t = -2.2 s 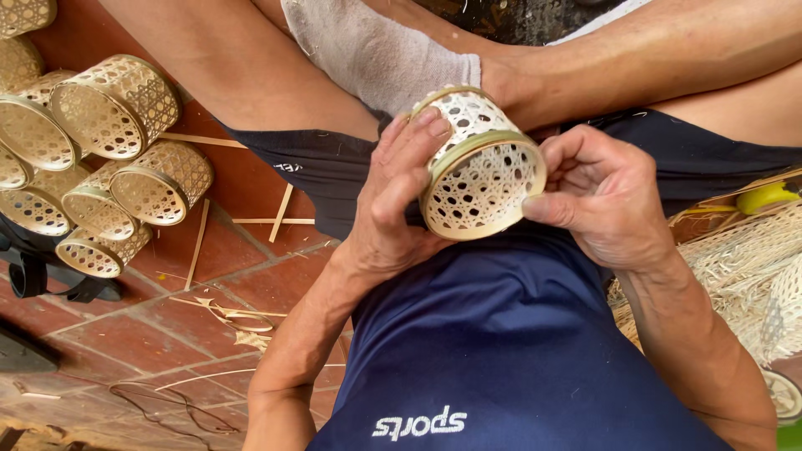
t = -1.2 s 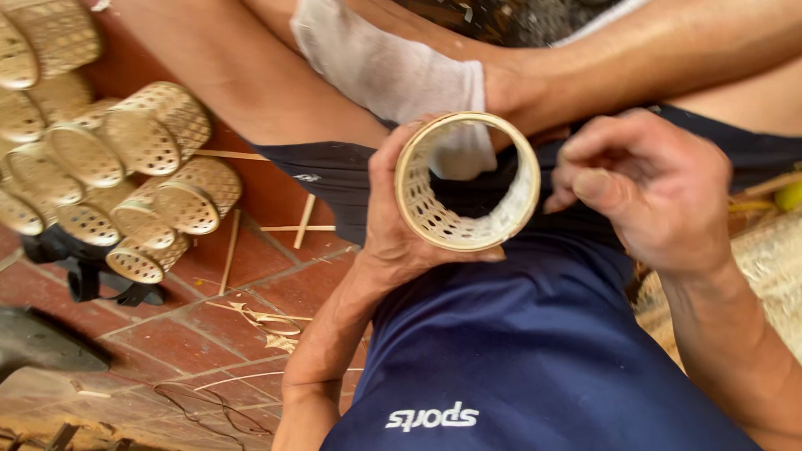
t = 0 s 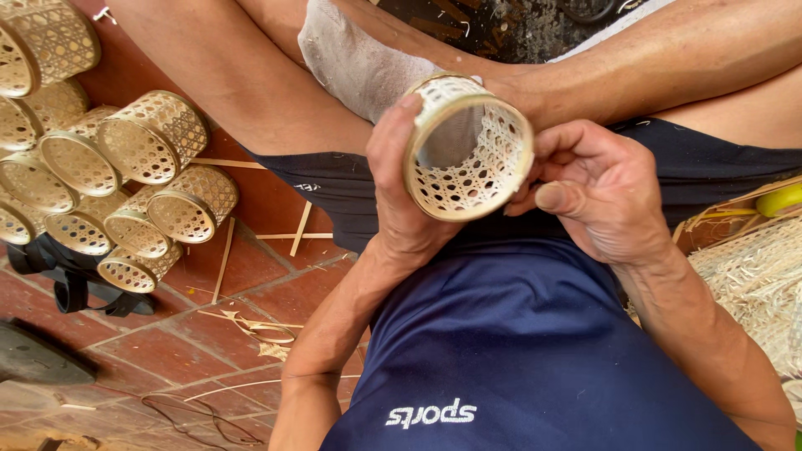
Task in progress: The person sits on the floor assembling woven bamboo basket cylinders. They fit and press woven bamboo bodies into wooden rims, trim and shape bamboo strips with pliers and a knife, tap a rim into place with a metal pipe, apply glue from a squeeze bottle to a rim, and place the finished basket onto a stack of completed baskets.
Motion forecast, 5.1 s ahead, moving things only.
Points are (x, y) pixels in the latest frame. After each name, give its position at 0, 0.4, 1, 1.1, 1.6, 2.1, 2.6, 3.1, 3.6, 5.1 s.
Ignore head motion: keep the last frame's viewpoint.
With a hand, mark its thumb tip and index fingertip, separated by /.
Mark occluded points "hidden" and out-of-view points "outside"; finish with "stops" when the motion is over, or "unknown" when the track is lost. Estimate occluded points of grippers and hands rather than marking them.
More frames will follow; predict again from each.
woven bamboo cylinder: (466, 148) (481, 148) (473, 126) (456, 123) outside outside outside outside outside outside
left hand: (504, 177)/(408, 129) (522, 200)/(418, 111) (407, 222)/(361, 85) (395, 186)/(376, 56) outside outside outside unknown
right hand: (549, 194)/(540, 157) (522, 158)/(540, 90) (549, 126)/(542, 106) (535, 126)/(523, 122) outside outside outside unknown

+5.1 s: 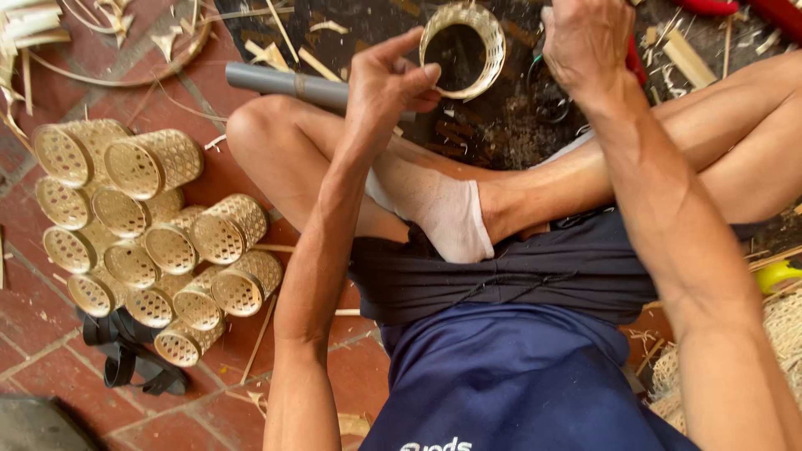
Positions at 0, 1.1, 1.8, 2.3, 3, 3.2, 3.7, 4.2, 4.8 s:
woven bamboo cylinder: (461, 51) (479, 37) stops
long bamboo strip: hidden hidden hidden hidden (791, 218) (692, 128) (530, 78) (387, 121) (447, 125)
left hand: (435, 71)/(420, 29) (321, 111)/(332, 88) (331, 112)/(330, 94) (334, 110)/(332, 94) (356, 103)/(364, 78) (360, 92)/(372, 76) (396, 90)/(392, 53) (285, 70)/(294, 47) (278, 128)/(259, 115)
right hand: (545, 3)/outside outside outside unknown

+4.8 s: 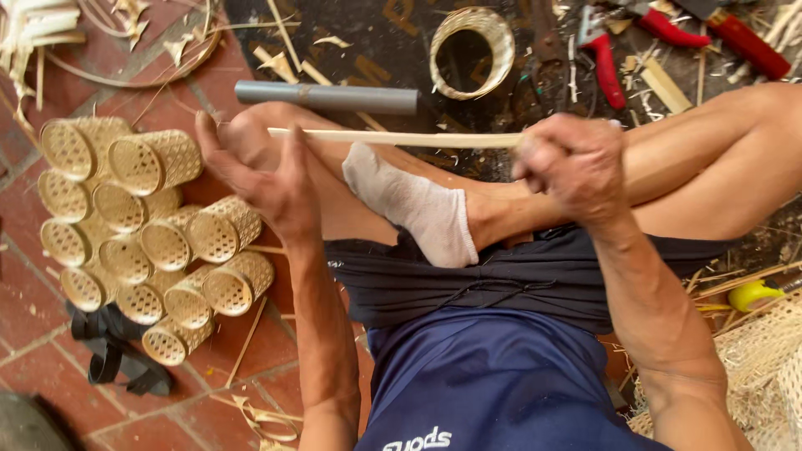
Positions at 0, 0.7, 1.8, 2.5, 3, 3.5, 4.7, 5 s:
long bamboo strip: (432, 139) (325, 178) (300, 212) (336, 217) (281, 193) (334, 115) (370, 145) (374, 159)
red-handled pruning shears: (623, 34) (610, 32) (418, 212) (571, 2) (601, 15) stops
red-handled knife: (721, 23) (721, 23) hidden hidden (705, 19) (529, 180) (487, 269) (503, 271)
left hand: (271, 133)/(254, 119) (415, 146)/(398, 122) (404, 165)/(386, 148) (334, 176)/(362, 151) (318, 180)/(296, 166) (412, 148)/(405, 131) (448, 220)/(451, 192) (457, 227)/(464, 202)
right hand: (520, 143)/(513, 157) (603, 59)/(636, 14) (469, 235)/(464, 179) (601, 11)/outside (704, 7)/outside (576, 183)/(535, 135) (532, 303)/(508, 225) (551, 303)/(522, 231)

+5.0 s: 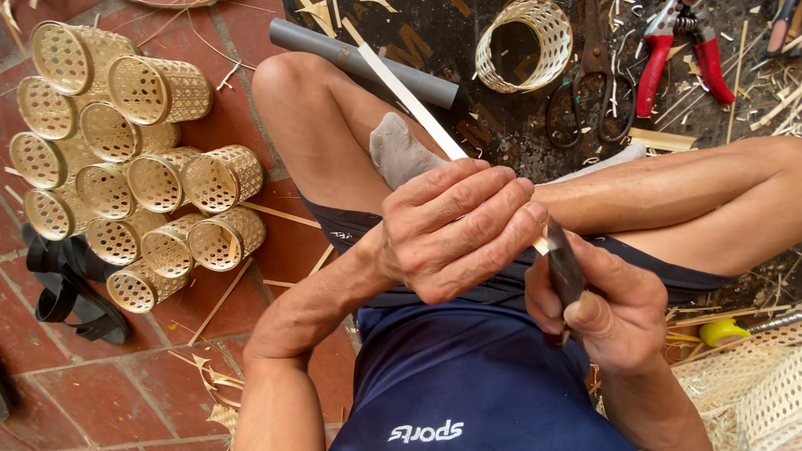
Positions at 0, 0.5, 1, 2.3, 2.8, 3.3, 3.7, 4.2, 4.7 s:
gray pipe: (363, 63) (363, 63) (363, 63) (363, 63) (363, 63) (363, 63) (364, 71) (450, 48) (489, 191)
long bamboo strip: (445, 140) (504, 210) (540, 210) (547, 196) (612, 119) (653, 71) (676, 44) (629, 97) (599, 174)
red-handled knife: (563, 276) (549, 270) (567, 255) (513, 254) outside (752, 80) stops
left hand: (514, 225)/(535, 201) (514, 218)/(526, 192) (523, 201)/(525, 177) (538, 151)/(537, 138) unknown
right hand: (585, 314)/(567, 240) (573, 298)/(544, 208) (595, 274)/(554, 191) (493, 187)/(482, 181) outside outside outside/(775, 49) (780, 132)/(752, 131) (719, 116)/(714, 120)

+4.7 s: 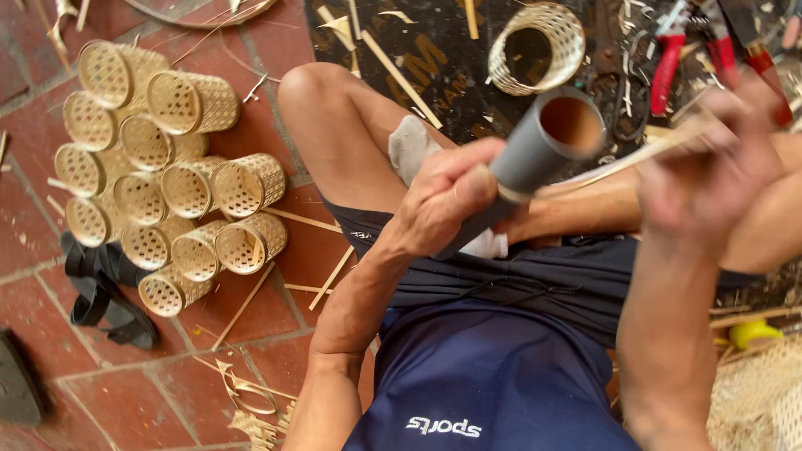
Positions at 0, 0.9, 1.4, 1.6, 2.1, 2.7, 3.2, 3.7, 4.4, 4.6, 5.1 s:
gray pipe: (511, 175) (544, 293) (460, 163) (483, 221) (497, 184) (482, 191) (560, 238) (483, 212) (313, 47) (334, 66) (338, 69)
long bamboo strip: (620, 164) (694, 382) (625, 215) (602, 242) (573, 197) (576, 159) (588, 227) (530, 230) (612, 133) (611, 134) (570, 142)
left hand: (496, 182)/(526, 182) (548, 307)/(571, 280) (450, 183)/(458, 144) (480, 231)/(500, 198) (498, 147)/(524, 110) (539, 203)/(557, 138) (552, 238)/(566, 228) (535, 225)/(533, 191) (373, 60)/(356, 33) (392, 67)/(379, 40) (477, 127)/(486, 127)
right hand: (743, 105)/(737, 109) (653, 136)/(641, 157) (772, 199)/(703, 196) (772, 137)/(729, 139) (616, 260)/(642, 237) (587, 200)/(602, 179) (621, 256)/(626, 169) (558, 211)/(559, 178) (624, 96)/(604, 94) (639, 97)/(623, 95) (627, 113)/(616, 97)

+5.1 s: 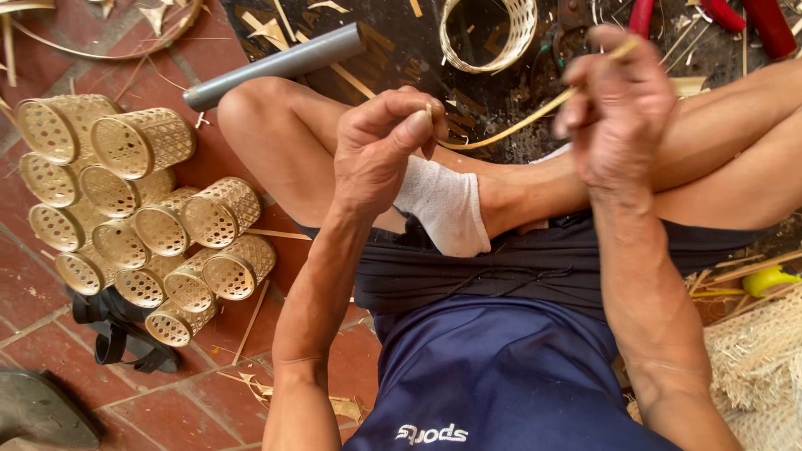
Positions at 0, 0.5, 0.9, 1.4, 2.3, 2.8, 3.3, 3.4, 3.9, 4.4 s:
woven bamboo cylinder: (487, 29) (487, 29) (487, 29) (487, 29) (487, 29) (481, 14) (478, 7) (476, 9) (477, 8) (478, 15)
long bamboo strip: (539, 114) (517, 112) (502, 66) outside outside outside (480, 3) (480, 6) (478, 20) (481, 34)
left hand: (428, 119)/(440, 115) (454, 180)/(466, 164) (450, 162)/(472, 136) (466, 93)/(479, 66) (460, 93)/(471, 76) (466, 96)/(464, 83) (468, 95)/(472, 76) (464, 97)/(471, 75) (454, 108)/(464, 74) (451, 110)/(460, 85)
right hand: (603, 66)/(589, 48) (590, 162)/(582, 144) (559, 162)/(546, 139) (530, 91)/(527, 81) (513, 87)/(515, 78) (497, 64)/(494, 53) (508, 70)/(509, 69) (517, 79)/(510, 74) (522, 96)/(501, 74) (521, 85)/(503, 71)

